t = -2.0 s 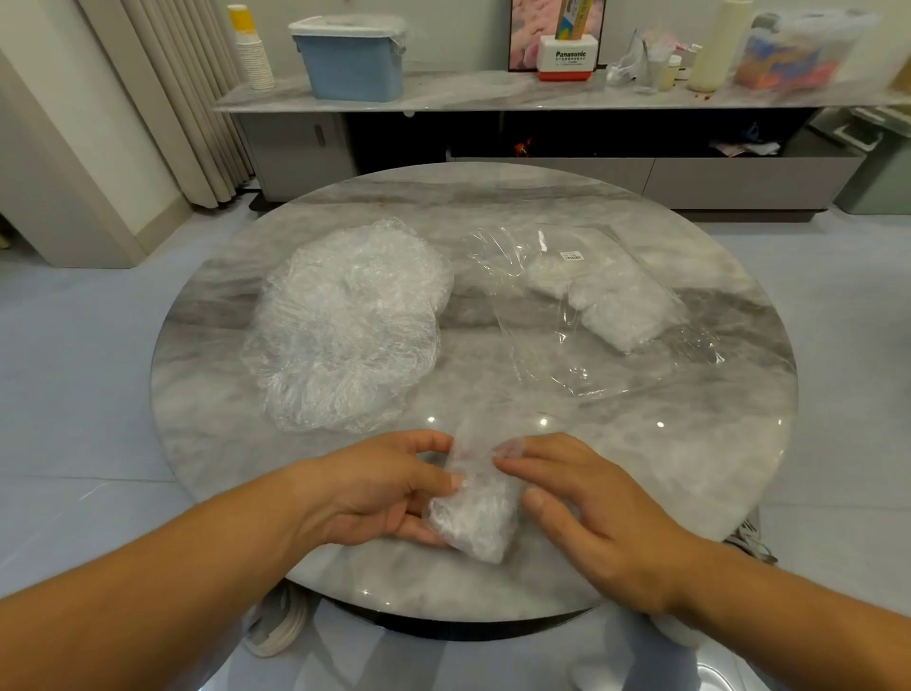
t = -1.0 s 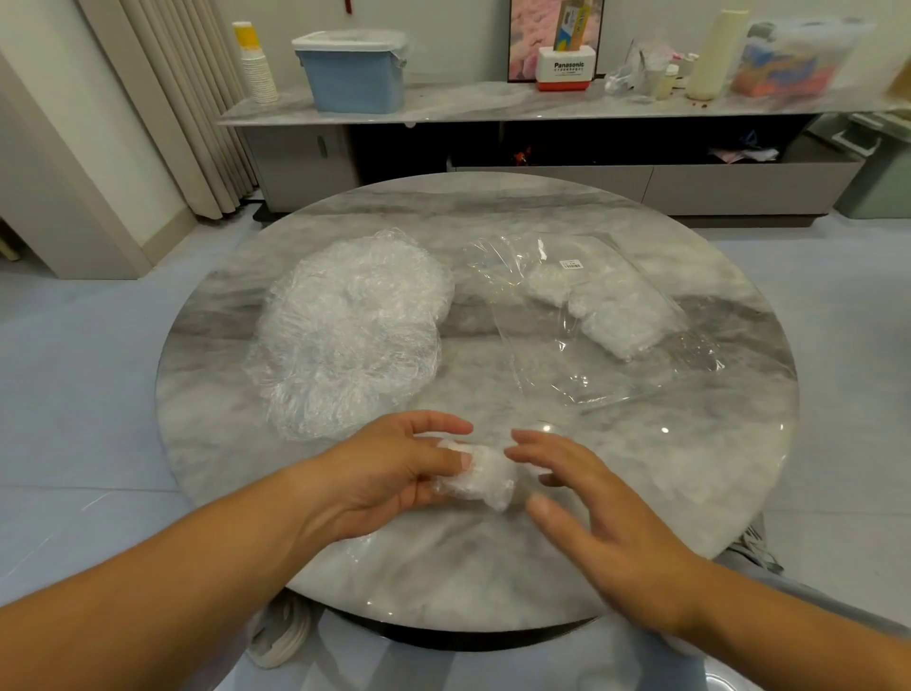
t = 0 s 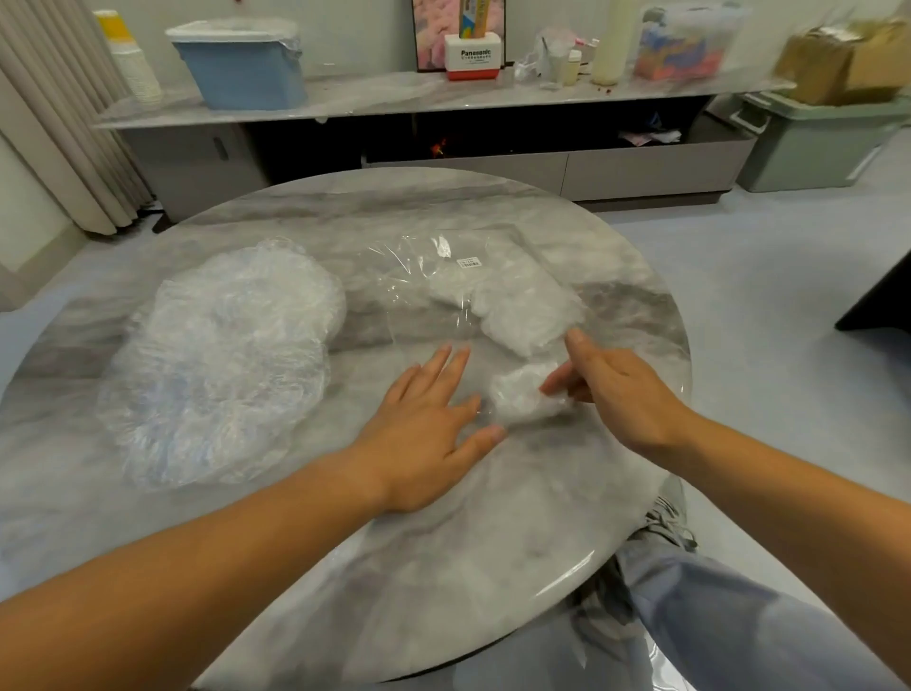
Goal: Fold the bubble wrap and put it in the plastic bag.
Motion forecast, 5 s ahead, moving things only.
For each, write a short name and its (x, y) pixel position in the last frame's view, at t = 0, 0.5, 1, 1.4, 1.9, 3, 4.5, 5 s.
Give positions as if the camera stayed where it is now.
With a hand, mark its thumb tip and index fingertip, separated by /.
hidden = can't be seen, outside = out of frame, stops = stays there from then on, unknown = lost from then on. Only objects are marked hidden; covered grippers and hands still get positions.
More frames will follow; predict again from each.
clear crinkled plastic wrap: (524, 393) (522, 353) (511, 345) (501, 351) stops
clear crinkled plastic wrap: hidden hidden hidden hidden hidden hidden (325, 522) (306, 490)
clear crinkled plastic wrap: hidden hidden hidden hidden hidden hidden (295, 501) (283, 461)
transparent plastic bag: (491, 316) (484, 323) (473, 320) (468, 318) (467, 326) stops
left hand: (503, 426)/(492, 391) (503, 436)/(477, 363) (498, 449)/(477, 377) (492, 452)/(474, 382) (440, 419)/(435, 400) (228, 488)/(249, 443) (296, 627)/(312, 530) (250, 536)/(272, 537)
right hand: (575, 325)/(541, 389) (563, 299)/(518, 364) (559, 296)/(523, 337) (569, 303)/(540, 343) (534, 293)/(506, 334) (300, 460)/(325, 472) (380, 594)/(377, 587) (357, 597)/(354, 570)

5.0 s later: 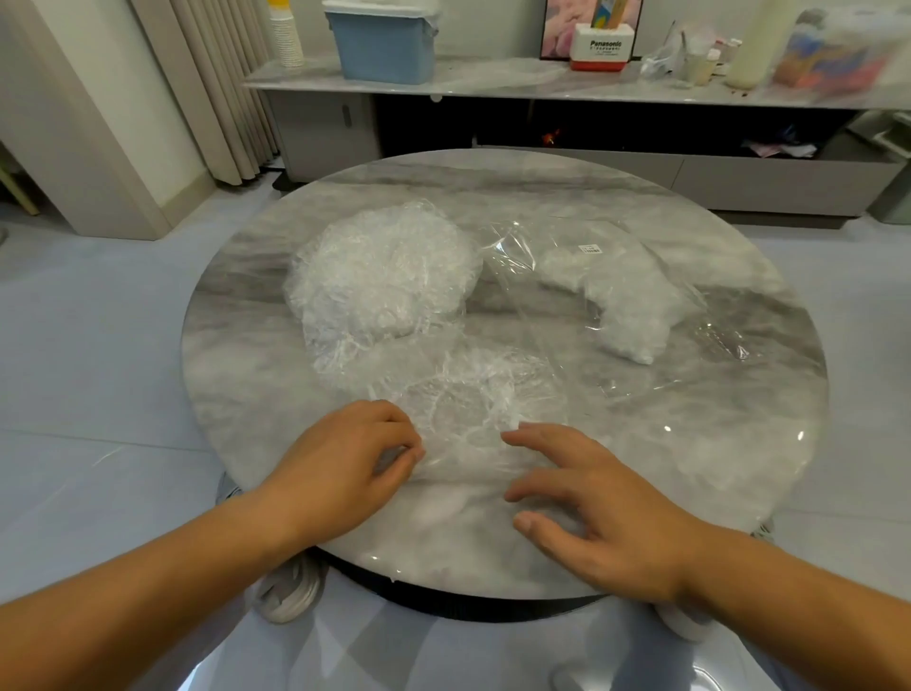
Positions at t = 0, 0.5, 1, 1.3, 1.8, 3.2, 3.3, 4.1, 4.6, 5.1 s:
clear crinkled plastic wrap: (467, 420) (427, 395) (449, 400) (489, 445) (485, 465) (463, 468) (462, 468) (435, 461) (436, 497) (428, 499)
left hand: (423, 448)/(423, 457) (385, 397)/(397, 415) (434, 459)/(445, 453) (453, 521)/(456, 520) (443, 525)/(440, 509) (450, 468)/(425, 410) (451, 464)/(417, 380) (444, 461)/(412, 382) (446, 474)/(417, 432) (417, 476)/(366, 472)
right hand: (519, 516)/(499, 499) (481, 444)/(477, 449) (496, 461)/(475, 446) (556, 463)/(553, 465) (533, 542)/(519, 535) (508, 521)/(485, 512) (500, 512)/(480, 506) (457, 469)/(446, 472) (463, 557)/(458, 540) (457, 549)/(466, 542)

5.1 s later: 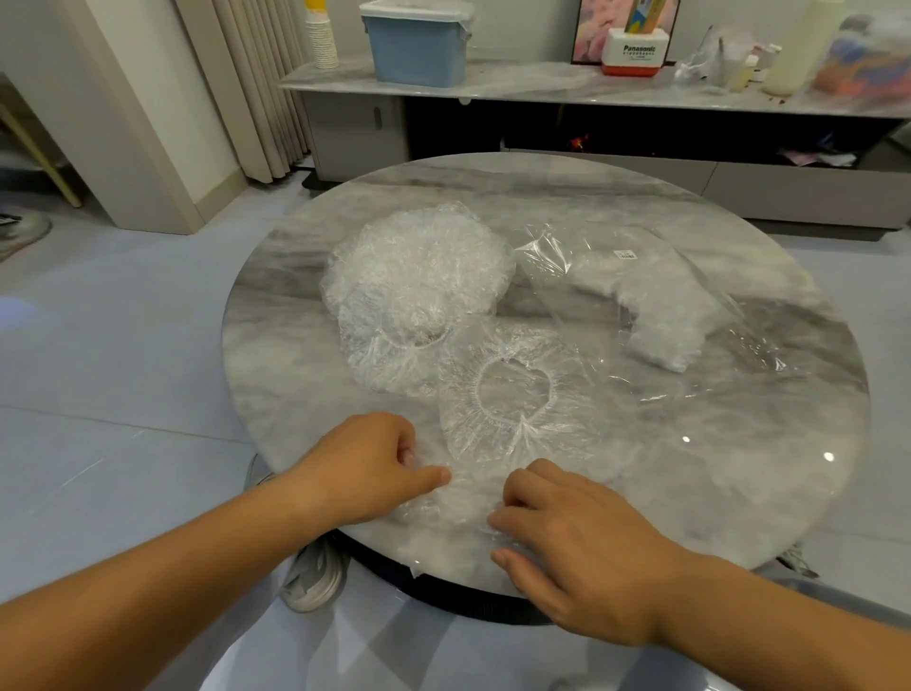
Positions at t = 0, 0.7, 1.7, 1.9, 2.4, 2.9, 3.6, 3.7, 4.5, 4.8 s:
clear crinkled plastic wrap: (463, 499) (447, 488) (514, 500) (506, 494) (531, 542) (546, 539) (541, 506) (541, 506) (538, 510) (537, 518)
left hand: (451, 475)/(401, 469) (452, 457)/(436, 450) (480, 453)/(494, 454) (498, 442)/(478, 436) (533, 530)/(502, 510) (552, 526)/(529, 512) (551, 517)/(560, 493) (549, 512)/(560, 488) (539, 495)/(550, 476) (549, 498)/(564, 485)
right hand: (494, 549)/(498, 542) (472, 562)/(457, 528) (534, 594)/(534, 570) (540, 598)/(536, 567) (582, 623)/(545, 549) (597, 607)/(570, 571) (622, 462)/(614, 481) (637, 456)/(603, 473) (613, 471)/(556, 462) (588, 503)/(541, 480)

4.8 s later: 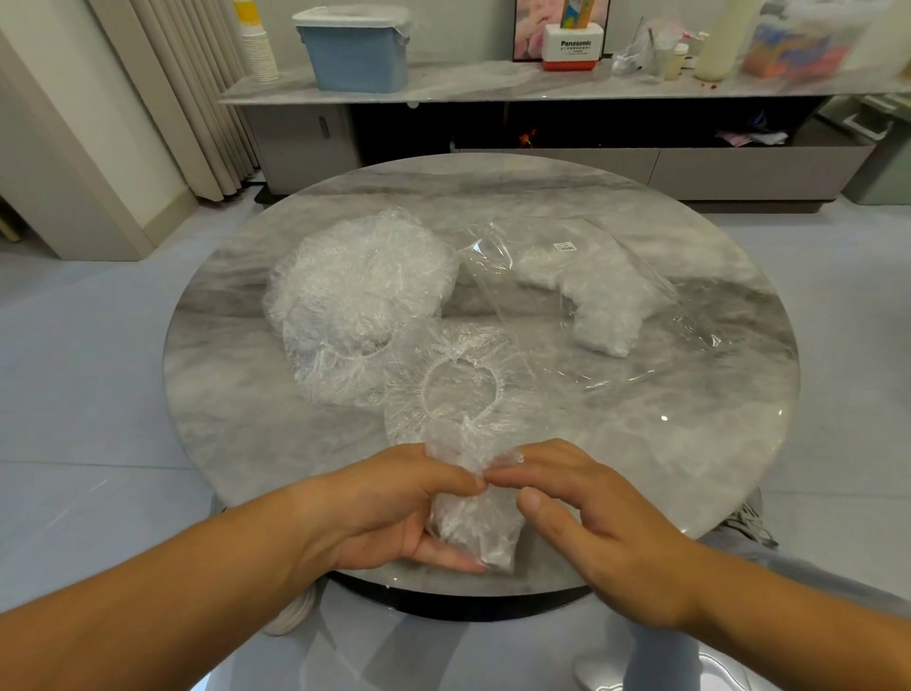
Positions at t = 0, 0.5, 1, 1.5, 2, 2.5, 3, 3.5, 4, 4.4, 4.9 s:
clear crinkled plastic wrap: (477, 516) (462, 503) (491, 463) (586, 382) (667, 384) (658, 341) (640, 336) (620, 316) (602, 322) stops
clear crinkled plastic wrap: (461, 388) (461, 388) (461, 388) (461, 388) (461, 388) (461, 388) (461, 388) (461, 388) (461, 388) (461, 388) (454, 415)
left hand: (489, 494)/(507, 480) (465, 421)/(487, 478) (500, 464)/(499, 419) (620, 408)/(597, 332) (660, 405)/(622, 376) (668, 379)/(614, 315) (665, 393)/(621, 325) (659, 400)/(619, 337) (648, 404)/(617, 354) (561, 379)/(546, 361) (427, 505)/(426, 473)
right hand: (517, 496)/(478, 478) (506, 587)/(473, 502) (558, 438)/(515, 449) (645, 331)/(603, 384) (737, 307)/(681, 376) (739, 276)/(669, 340) (744, 282)/(666, 346) (739, 272)/(670, 311) (746, 280)/(709, 324) (640, 300)/(622, 331) (491, 482)/(489, 498)

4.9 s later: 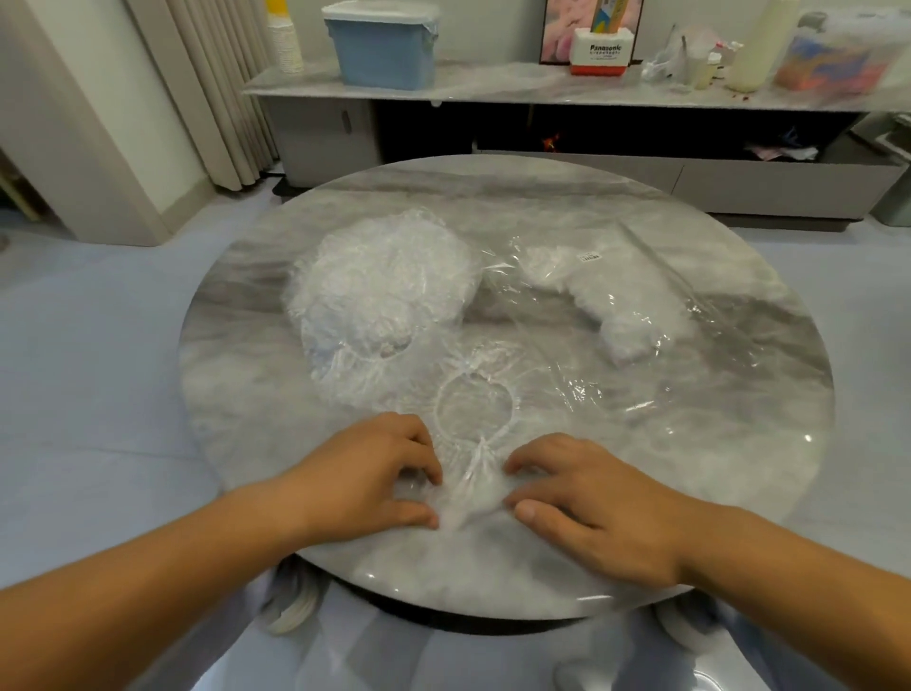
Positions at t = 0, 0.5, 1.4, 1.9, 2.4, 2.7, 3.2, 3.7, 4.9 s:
clear crinkled plastic wrap: (474, 427) (474, 448) (456, 431) (467, 454) (476, 461) (446, 463) (450, 490) (432, 495) (476, 485)
left hand: (445, 522)/(442, 487) (453, 528)/(447, 488) (443, 441)/(397, 384) (447, 462)/(404, 405) (439, 458)/(402, 401) (435, 456)/(404, 404) (436, 481)/(396, 457) (434, 468)/(404, 467) (450, 429)/(471, 460)
right hand: (516, 505)/(508, 517) (537, 482)/(504, 486) (498, 505)/(480, 469) (500, 529)/(485, 513) (462, 375)/(461, 409) (454, 444)/(459, 458) (480, 582)/(467, 545) (462, 548)/(452, 507) (497, 580)/(475, 537)

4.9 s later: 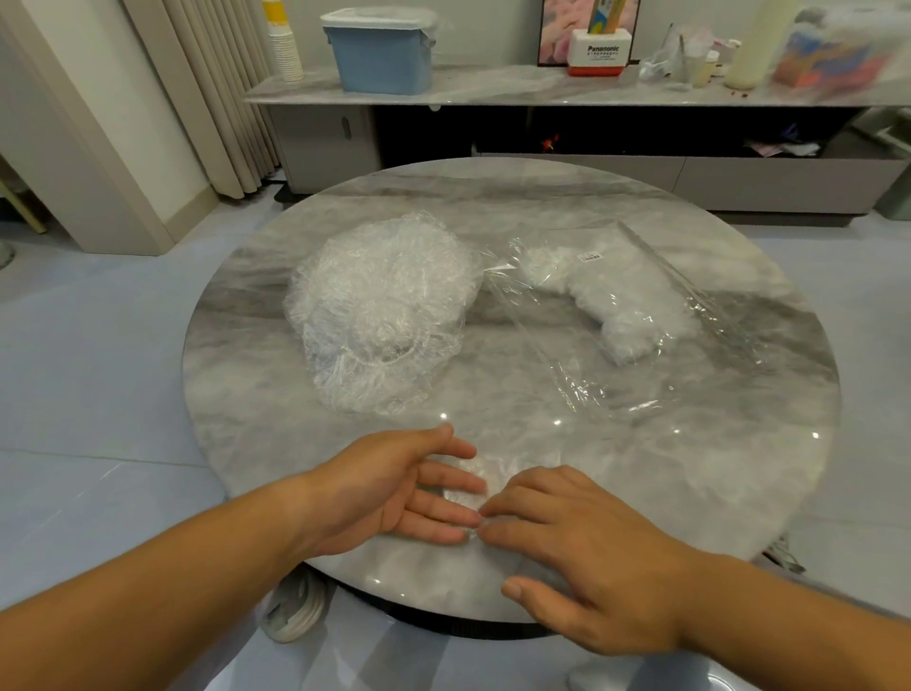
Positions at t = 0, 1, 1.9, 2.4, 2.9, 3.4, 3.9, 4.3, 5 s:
clear crinkled plastic wrap: (481, 484) (490, 482) (476, 494) (467, 489) (571, 384) (681, 335) (691, 403) (687, 356) (699, 321)
left hand: (454, 429)/(475, 460) (490, 464)/(480, 454) (479, 482)/(494, 474) (494, 460)/(502, 460) (570, 378)/(573, 332) (647, 336)/(646, 371) (665, 434)/(631, 387) (661, 433)/(632, 349) (631, 456)/(616, 378)
right hand: (503, 580)/(481, 537) (542, 517)/(520, 477) (521, 491)/(483, 468) (514, 558)/(471, 489) (618, 371)/(581, 393) (751, 289)/(698, 335) (753, 328)/(693, 395) (766, 308)/(702, 364) (784, 292)/(713, 329)

